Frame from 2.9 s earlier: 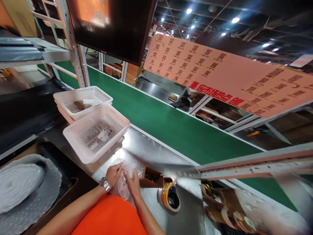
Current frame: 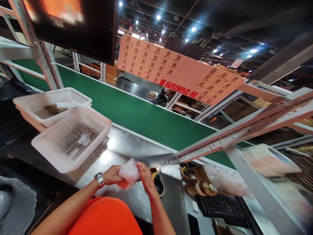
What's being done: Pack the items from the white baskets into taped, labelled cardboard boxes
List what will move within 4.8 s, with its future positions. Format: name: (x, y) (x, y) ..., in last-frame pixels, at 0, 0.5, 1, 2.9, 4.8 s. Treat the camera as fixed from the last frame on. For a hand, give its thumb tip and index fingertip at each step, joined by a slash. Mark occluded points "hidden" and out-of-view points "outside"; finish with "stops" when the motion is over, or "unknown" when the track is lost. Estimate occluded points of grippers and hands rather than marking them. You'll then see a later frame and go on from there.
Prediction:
bubble-wrapped item: (129, 173) (140, 169) (137, 170) hidden hidden
small cardboard box: (136, 173) (136, 173) (135, 181) (121, 175) (122, 176)
yellow tape dispenser: (157, 182) (157, 182) (157, 182) (157, 182) (150, 175)
right hand: (137, 163)/(134, 169) (146, 174)/(141, 167) (139, 174)/(138, 168) (120, 180)/(118, 178) (150, 175)/(151, 170)

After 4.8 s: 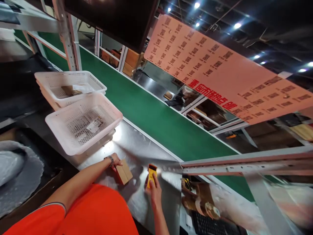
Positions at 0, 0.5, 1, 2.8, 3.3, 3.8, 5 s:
small cardboard box: (123, 172) (120, 174) hidden (123, 172) (127, 176) (116, 172) (116, 172)
yellow tape dispenser: (151, 178) (131, 172) hidden (137, 193) (144, 196) hidden (125, 180)
right hand: (151, 178)/(152, 173) (138, 168)/(133, 168) unknown

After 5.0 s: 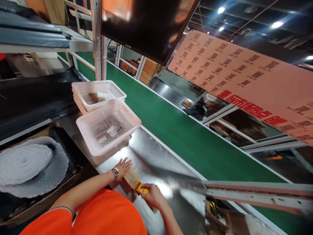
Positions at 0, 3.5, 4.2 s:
yellow tape dispenser: (141, 189) (161, 191) (161, 191)
white shipping label: (113, 130) (112, 125) (151, 232)
left hand: (122, 182)/(133, 165) (118, 129)/(113, 130) outside
right hand: (143, 197)/(140, 192) (140, 200)/(143, 199) outside

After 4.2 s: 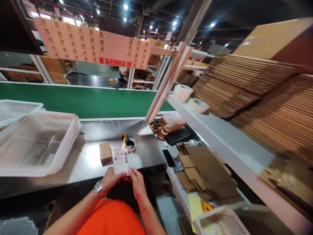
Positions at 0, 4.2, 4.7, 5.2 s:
white shipping label: (121, 161) (107, 151) (110, 152) (110, 153)
left hand: (128, 172)/(126, 174) (106, 151)/(110, 148) (110, 156)/(111, 147) (113, 162)/(113, 149)
right hand: (129, 168)/(125, 173) (107, 154)/(110, 157) (112, 160)/(116, 162) (114, 154)/(114, 154)

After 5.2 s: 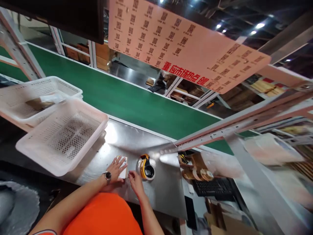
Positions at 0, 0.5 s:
left hand: (123, 181)/(127, 165) (104, 190)/(108, 184)
right hand: (128, 175)/(128, 173) (116, 168)/(119, 156)

